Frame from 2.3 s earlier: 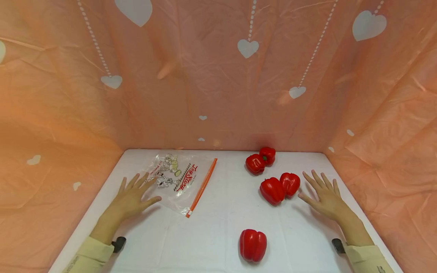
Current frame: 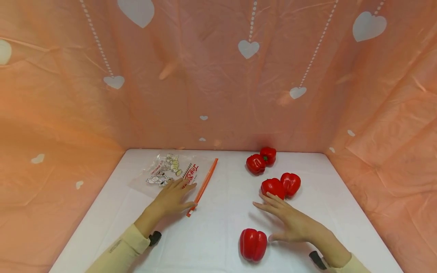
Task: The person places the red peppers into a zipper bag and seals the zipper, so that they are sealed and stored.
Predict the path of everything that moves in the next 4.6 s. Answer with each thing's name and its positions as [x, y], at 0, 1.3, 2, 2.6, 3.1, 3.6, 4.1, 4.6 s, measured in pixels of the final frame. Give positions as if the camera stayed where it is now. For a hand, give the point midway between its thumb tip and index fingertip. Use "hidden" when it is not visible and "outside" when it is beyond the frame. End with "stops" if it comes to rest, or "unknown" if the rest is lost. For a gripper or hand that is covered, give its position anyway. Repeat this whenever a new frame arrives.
red bell pepper: [253, 245] [248, 243] [241, 236] [234, 222] [229, 212] [225, 202] [222, 188] [217, 176]
left hand: [193, 194] [196, 194] [192, 192] [191, 188] [192, 184] stops
right hand: [258, 222] [246, 240] [242, 236] [237, 223] [231, 213] [227, 203] [225, 191] [219, 178]

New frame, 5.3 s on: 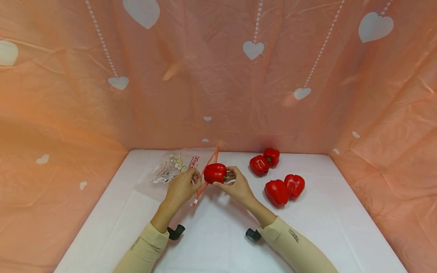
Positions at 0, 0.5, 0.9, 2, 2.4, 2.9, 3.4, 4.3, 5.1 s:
red bell pepper: [215, 174] [213, 175] [210, 176] [198, 189] stops
right hand: [217, 176] [213, 177] [209, 176] [212, 180] [219, 183] [228, 186] [240, 186] [261, 188] [277, 193]

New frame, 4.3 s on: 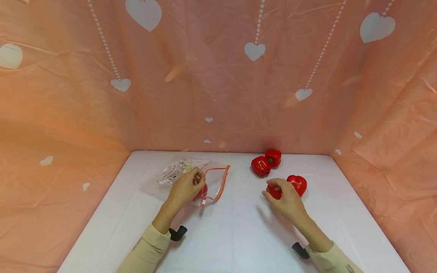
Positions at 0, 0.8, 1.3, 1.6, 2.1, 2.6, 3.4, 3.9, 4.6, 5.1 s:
red bell pepper: [201, 190] [201, 190] [201, 190] [201, 190] [201, 190] [201, 190] [201, 190] [201, 190] [201, 190] [191, 188]
red bell pepper: [278, 193] [278, 193] [279, 193] [278, 193] [276, 192] [269, 191] [243, 190] [230, 191] [218, 193] [214, 192]
right hand: [263, 189] [279, 194] [281, 199] [280, 200] [278, 197] [271, 194] [246, 193] [233, 194] [221, 193] [220, 194]

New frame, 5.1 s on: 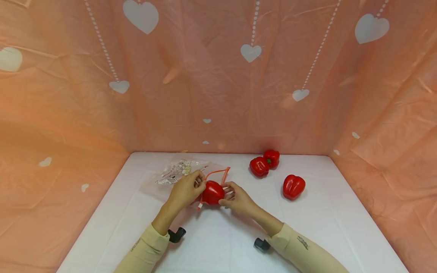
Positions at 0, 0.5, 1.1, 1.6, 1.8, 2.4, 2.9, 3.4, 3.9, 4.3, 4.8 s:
red bell pepper: [188, 189] [180, 187] [176, 187] stops
red bell pepper: [212, 193] [206, 193] [202, 190] [201, 190] [202, 190] stops
right hand: [218, 195] [211, 194] [206, 192] [205, 193] [207, 193] [217, 193] [232, 193] [249, 191] [263, 193] [273, 188] [280, 183]

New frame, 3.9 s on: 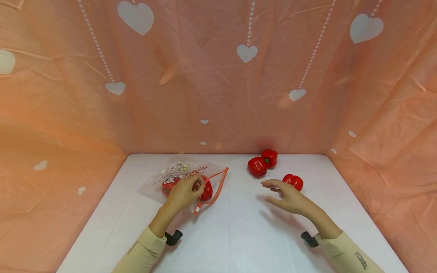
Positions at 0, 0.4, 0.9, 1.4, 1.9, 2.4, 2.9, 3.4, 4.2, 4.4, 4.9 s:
red bell pepper: [292, 186] [292, 186] [291, 187] [291, 187] [292, 188] [294, 189] [293, 191] [293, 192] [274, 190] [267, 190] [255, 191]
right hand: [262, 193] [271, 188] [278, 183] [281, 182] [284, 184] [292, 188] [296, 189] [296, 191] [279, 190] [272, 191] [260, 191]

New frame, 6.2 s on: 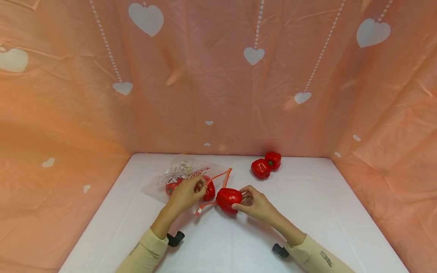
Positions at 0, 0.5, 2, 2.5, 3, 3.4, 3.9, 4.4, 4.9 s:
red bell pepper: [206, 189] [206, 189] [198, 180] [196, 177] [194, 176] [193, 175] [187, 174] stops
red bell pepper: [229, 200] [224, 201] [219, 188] [217, 181] [215, 178] [214, 178] [209, 180] [206, 181] [206, 183]
right hand: [234, 201] [229, 201] [224, 192] [222, 184] [222, 181] [220, 180] [216, 180] [213, 182] [219, 184]

